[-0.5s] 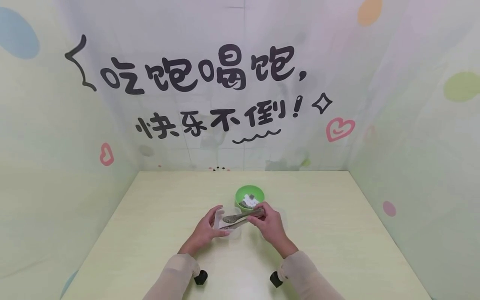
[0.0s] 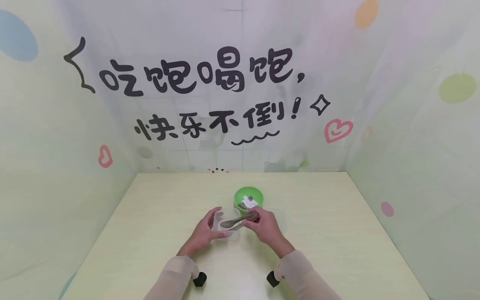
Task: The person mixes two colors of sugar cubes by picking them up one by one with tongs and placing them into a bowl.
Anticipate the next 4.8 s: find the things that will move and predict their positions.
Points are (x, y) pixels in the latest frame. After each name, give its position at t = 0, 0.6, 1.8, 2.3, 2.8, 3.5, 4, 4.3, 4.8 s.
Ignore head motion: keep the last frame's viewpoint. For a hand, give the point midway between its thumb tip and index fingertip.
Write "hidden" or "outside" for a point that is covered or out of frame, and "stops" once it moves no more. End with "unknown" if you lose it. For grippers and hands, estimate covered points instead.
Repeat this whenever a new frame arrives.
metal tongs: (240, 221) (239, 222) (245, 218) (247, 211) (252, 205) (261, 203) (265, 202) (267, 202) (272, 202)
sugar cube: hidden (223, 229) (226, 220) (228, 212) (233, 204) (242, 200) (246, 199) hidden hidden
right hand: (237, 220) (236, 222) (245, 215) (250, 211) (256, 206) (262, 205) (266, 203) (267, 203) (272, 204)

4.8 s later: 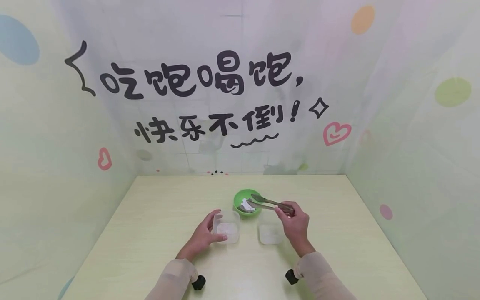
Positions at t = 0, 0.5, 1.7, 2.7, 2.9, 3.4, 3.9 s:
metal tongs: (271, 204) (277, 204) (287, 209) stops
right hand: (271, 206) (279, 207) (287, 213) (289, 219) (289, 220) stops

